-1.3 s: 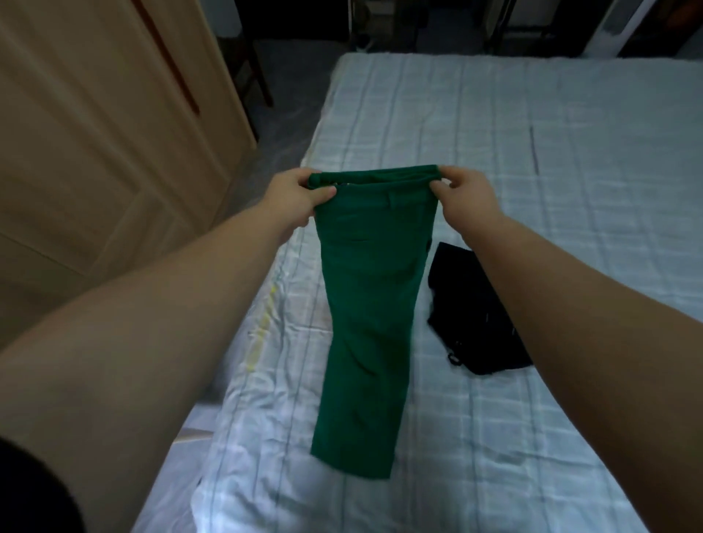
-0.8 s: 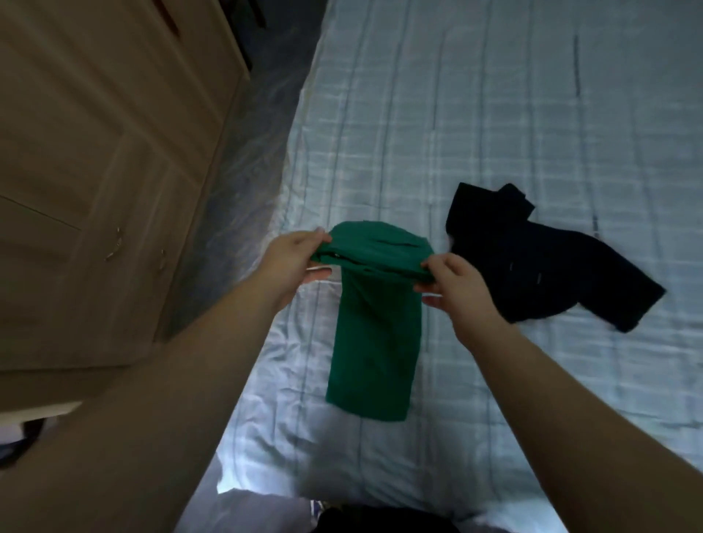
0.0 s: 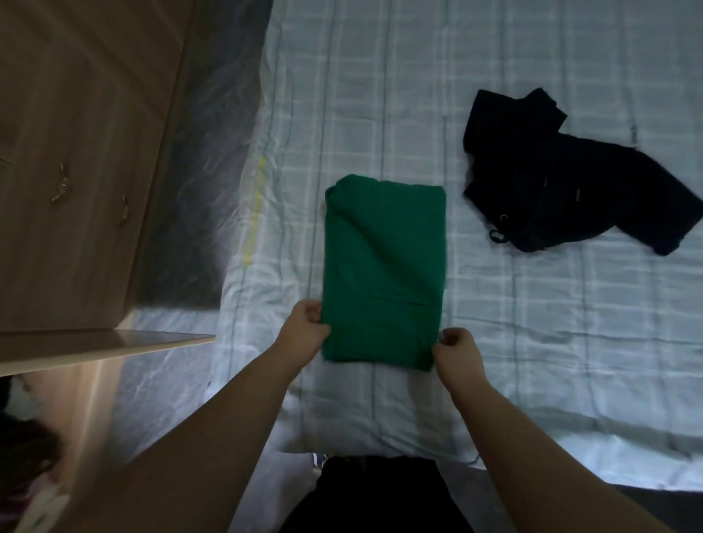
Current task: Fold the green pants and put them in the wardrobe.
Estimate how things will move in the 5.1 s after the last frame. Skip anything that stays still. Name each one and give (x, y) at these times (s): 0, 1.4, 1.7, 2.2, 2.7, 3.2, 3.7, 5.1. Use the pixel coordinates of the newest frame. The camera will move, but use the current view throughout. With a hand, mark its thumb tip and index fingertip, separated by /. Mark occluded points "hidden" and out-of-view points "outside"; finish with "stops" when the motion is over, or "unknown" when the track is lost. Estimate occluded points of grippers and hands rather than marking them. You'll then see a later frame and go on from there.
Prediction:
green pants: (384, 273) (382, 258) (382, 258) (381, 256) (379, 311) (379, 317) (381, 307) hidden
left hand: (327, 328)/(322, 306) (377, 196)/(371, 173) (370, 194)/(371, 172) (354, 186)/(350, 178) (319, 328)/(341, 307) (348, 310)/(332, 272) (344, 301)/(338, 297) unknown
right hand: (437, 348)/(442, 333) (401, 206)/(406, 182) (404, 201)/(408, 177) (421, 190)/(424, 185) (436, 344)/(425, 326) (409, 315)/(432, 287) (416, 312)/(418, 299) unknown

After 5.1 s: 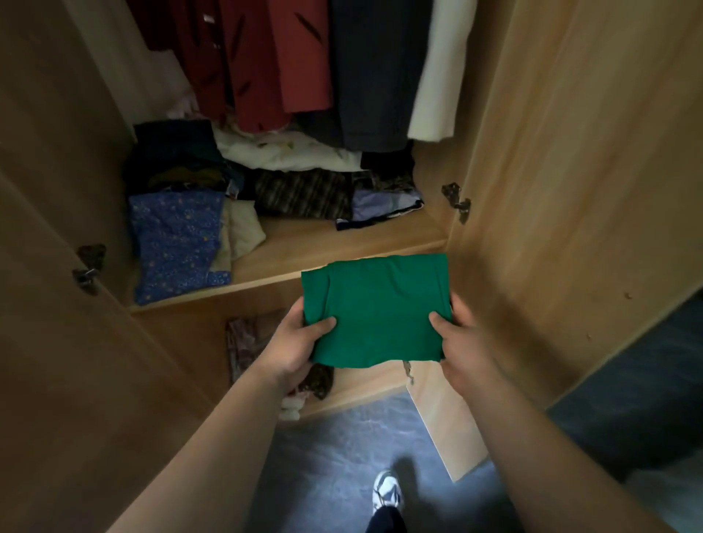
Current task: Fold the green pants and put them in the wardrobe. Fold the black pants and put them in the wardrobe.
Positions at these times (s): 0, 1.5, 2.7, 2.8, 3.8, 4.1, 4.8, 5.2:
green pants: (378, 311) (386, 214) (452, 265) (452, 265) hidden hidden hidden hidden
left hand: (335, 321)/(334, 295) (381, 230)/(371, 213) (611, 508)/(641, 487) outside outside outside outside outside
right hand: (431, 316)/(434, 287) (397, 220)/(398, 209) outside outside outside outside outside outside

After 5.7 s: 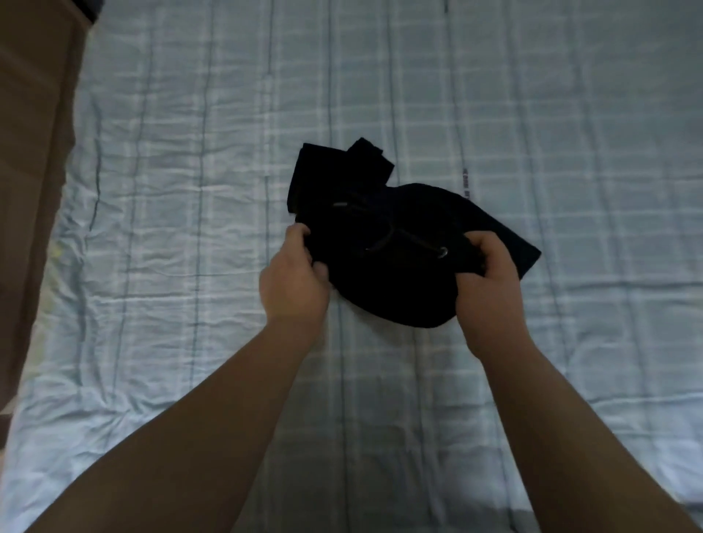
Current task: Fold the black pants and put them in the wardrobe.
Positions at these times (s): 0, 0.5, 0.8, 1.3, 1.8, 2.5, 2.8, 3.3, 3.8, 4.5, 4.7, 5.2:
black pants: (395, 242) (415, 305) (370, 404) (124, 394) hidden hidden hidden hidden hidden outside outside hidden
left hand: (312, 263)/(312, 233) (397, 421)/(393, 316) (289, 456)/(301, 409) outside unknown
right hand: (450, 273)/(446, 246) (486, 392)/(476, 342) outside unknown

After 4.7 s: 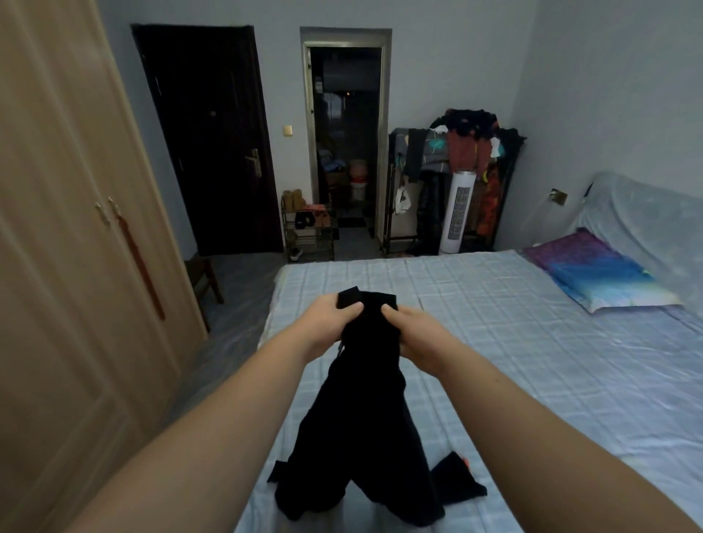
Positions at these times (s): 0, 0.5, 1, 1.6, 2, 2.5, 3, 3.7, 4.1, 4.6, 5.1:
black pants: (362, 412) (368, 371) (379, 326) (387, 316) (389, 297) (378, 335) (370, 361) (357, 474) (358, 454) (368, 379) (366, 350)
left hand: (360, 306)/(364, 306) (359, 278)/(359, 260) (344, 192)/(342, 174) (307, 97)/(322, 100) (317, 38)/(333, 47) (345, 208)/(345, 203) (335, 292)/(337, 283) outside/(313, 527) (316, 485)/(317, 473) (336, 317)/(336, 308) (343, 278)/(345, 269)
right hand: (383, 306)/(371, 313) (413, 298)/(400, 292) (422, 227)/(415, 212) (443, 137)/(437, 119) (480, 99)/(453, 89) (420, 237)/(410, 221) (396, 307)/(394, 293) outside/(380, 520) (386, 490)/(379, 469) (392, 322)/(388, 311) (391, 281)/(389, 271)

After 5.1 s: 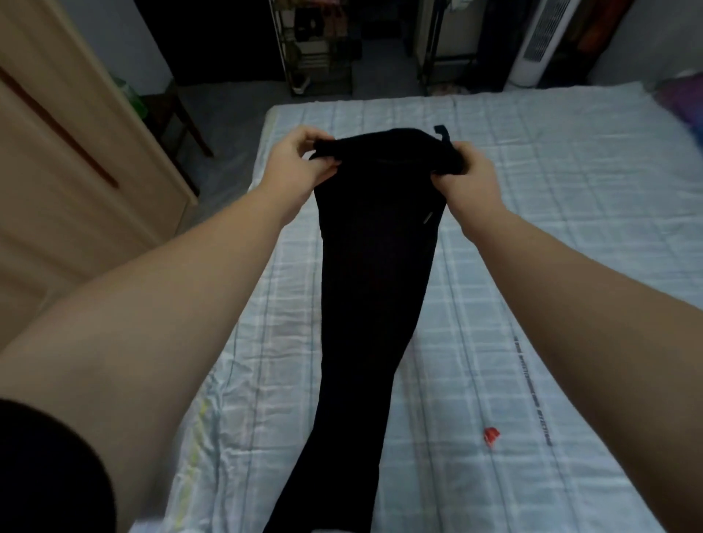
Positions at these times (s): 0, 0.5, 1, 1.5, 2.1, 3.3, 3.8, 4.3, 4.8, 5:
black pants: (368, 319) (359, 318) (355, 333) (351, 355) (342, 425) (343, 432) (346, 425) (346, 425) (343, 425) (334, 442)
left hand: (331, 165)/(332, 146) (333, 203)/(335, 188) (331, 221)/(325, 209) (324, 254)/(316, 238) (287, 474)/(276, 467) (314, 366)/(310, 350) (335, 321)/(330, 319) (336, 326)/(325, 318) (317, 334)/(319, 327) (300, 361)/(302, 351)
right hand: (435, 175)/(433, 152) (411, 212)/(410, 199) (403, 232)/(404, 213) (404, 264)/(409, 246) (363, 489)/(374, 491) (388, 365)/(407, 351) (399, 334)/(400, 342) (390, 343)/(409, 324) (391, 352)/(391, 349) (383, 386)/(387, 381)

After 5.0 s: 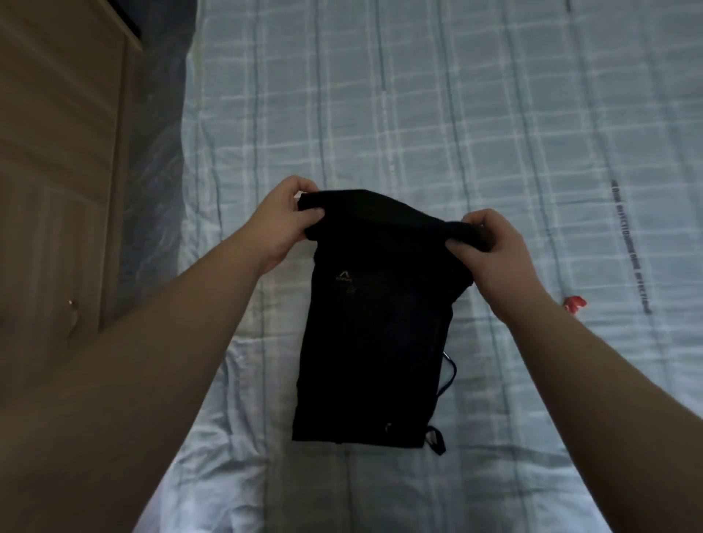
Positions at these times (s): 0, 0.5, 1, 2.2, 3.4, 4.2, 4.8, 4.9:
black pants: (379, 319) (367, 379) (365, 385) (371, 390) hidden hidden hidden hidden
left hand: (319, 215)/(321, 199) (280, 398)/(293, 400) (274, 392)/(297, 373) (329, 387)/(313, 352) unknown
right hand: (450, 241)/(457, 233) (435, 444)/(412, 419) (427, 416)/(407, 383) (416, 397)/(423, 363) unknown

